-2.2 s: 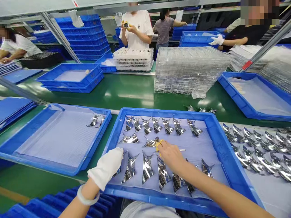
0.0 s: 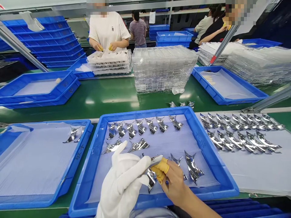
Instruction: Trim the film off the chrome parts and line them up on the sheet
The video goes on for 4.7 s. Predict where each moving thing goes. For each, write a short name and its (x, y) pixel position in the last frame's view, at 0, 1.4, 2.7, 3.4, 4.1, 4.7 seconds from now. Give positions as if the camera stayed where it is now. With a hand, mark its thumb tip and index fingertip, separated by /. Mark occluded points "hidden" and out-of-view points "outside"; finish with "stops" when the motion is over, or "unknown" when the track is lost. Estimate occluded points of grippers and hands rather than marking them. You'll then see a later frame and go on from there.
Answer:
chrome part: (154, 161) (143, 178) (144, 169) (141, 162) (143, 172) (144, 169)
pen-shaped trimming knife: (167, 182) hidden (154, 187) (154, 186) (164, 174) (165, 171)
left hand: (142, 174)/(146, 160) (136, 164)/(141, 157) (137, 158)/(136, 151) (128, 153)/(132, 150) (135, 149)/(134, 148) (146, 157)/(136, 142)
right hand: (159, 167)/(150, 168) (153, 174)/(143, 181) (150, 178)/(146, 184) (155, 177)/(145, 176) (150, 172)/(152, 182) (151, 168)/(155, 179)

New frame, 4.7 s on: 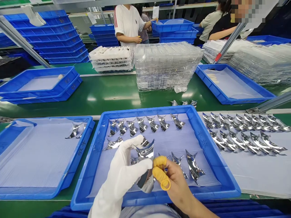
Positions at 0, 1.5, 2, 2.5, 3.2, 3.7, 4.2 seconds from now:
chrome part: (145, 168) (144, 168) (146, 171) (146, 166) (146, 167) (156, 155) (161, 141)
pen-shaped trimming knife: (166, 170) (165, 164) (165, 161) (166, 165) (168, 169) (175, 151) (186, 142)
left hand: (148, 155)/(138, 140) (140, 141)/(139, 139) unknown
right hand: (152, 167)/(156, 177) (147, 165)/(153, 169) (148, 156)/(155, 167) (152, 163)/(157, 172) (152, 164)/(156, 175) (161, 152)/(164, 158) (169, 144)/(165, 147)

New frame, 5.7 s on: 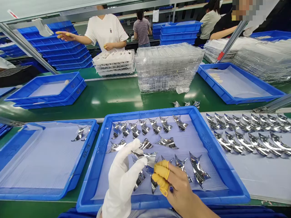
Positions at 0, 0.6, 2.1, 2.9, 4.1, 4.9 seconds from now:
chrome part: (146, 159) (160, 159) (147, 172) (148, 175) (153, 169) (147, 170)
pen-shaped trimming knife: (171, 189) (170, 174) (173, 174) (167, 180) (163, 188) (171, 171)
left hand: (142, 157)/(135, 142) (145, 169)/(154, 163) (142, 150)/(138, 141) (145, 150)/(140, 146) (151, 154)/(147, 150) (142, 144)/(140, 143)
right hand: (159, 173)/(148, 174) (157, 164)/(151, 173) (152, 170)/(161, 182) (155, 165)/(156, 174) (153, 166)/(158, 172) (152, 169)/(157, 176)

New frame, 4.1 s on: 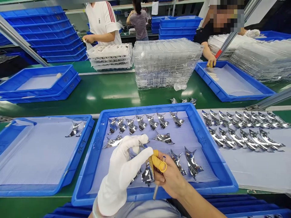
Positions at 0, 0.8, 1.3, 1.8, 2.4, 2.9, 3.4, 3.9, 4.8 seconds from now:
chrome part: (149, 162) (142, 163) (140, 171) (144, 169) (149, 160) (147, 153) (182, 137) (185, 137) (185, 137)
chrome part: (135, 176) (135, 176) (135, 176) (135, 176) (135, 176) (135, 176) (135, 176) (141, 164) (147, 150)
pen-shaped trimming knife: (159, 180) (167, 164) (166, 161) (169, 167) (171, 167) (172, 172) (212, 146) (174, 156) (170, 177)
left hand: (148, 148)/(144, 144) (139, 138)/(137, 138) unknown
right hand: (149, 160)/(154, 165) (148, 162)/(153, 169) (144, 154)/(153, 167) (146, 167)/(155, 174) (151, 165)/(159, 174) (156, 164)/(154, 172) (192, 140)/(186, 141) (170, 155)/(164, 156) (155, 165)/(152, 171)

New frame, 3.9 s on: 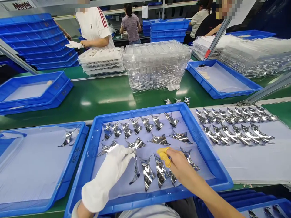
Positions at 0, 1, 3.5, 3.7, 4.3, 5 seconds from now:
chrome part: (135, 169) (137, 155) hidden hidden hidden hidden
chrome part: (147, 173) (147, 173) (149, 176) (148, 171) (141, 182) (134, 205)
pen-shaped trimming knife: (169, 157) (162, 181) hidden (220, 163) (169, 182) outside
left hand: (132, 155)/(133, 156) (139, 160)/(129, 141) (152, 156)/(146, 158) (152, 156)/(148, 158) (128, 164)/(133, 156) (116, 199)/(115, 194)
right hand: (165, 157)/(159, 159) (148, 169)/(144, 176) unknown

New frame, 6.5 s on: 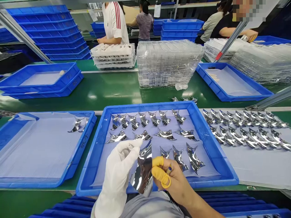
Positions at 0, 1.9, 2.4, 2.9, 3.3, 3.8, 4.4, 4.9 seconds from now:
chrome part: (143, 170) (143, 171) (148, 163) (151, 159) (146, 166) (103, 169) (105, 166) (108, 162)
chrome part: (165, 154) (165, 154) (165, 154) (165, 154) (165, 154) (166, 165) (155, 155) (148, 154)
pen-shaped trimming knife: (169, 170) (165, 160) (173, 169) (174, 187) (169, 178) (168, 164) (167, 152) (164, 173)
left hand: (138, 145)/(135, 142) (149, 160)/(148, 149) (139, 147)/(140, 142) (140, 153)/(141, 148) (138, 164)/(141, 160) (113, 146)/(107, 153) (135, 151)/(137, 145) (143, 148)/(140, 143)
right hand: (151, 168)/(156, 179) (144, 154)/(148, 166) (151, 164)/(155, 174) (160, 171)/(150, 174) (156, 170)/(149, 181) (168, 151)/(164, 150) (158, 151)/(153, 151) (155, 166)/(150, 167)

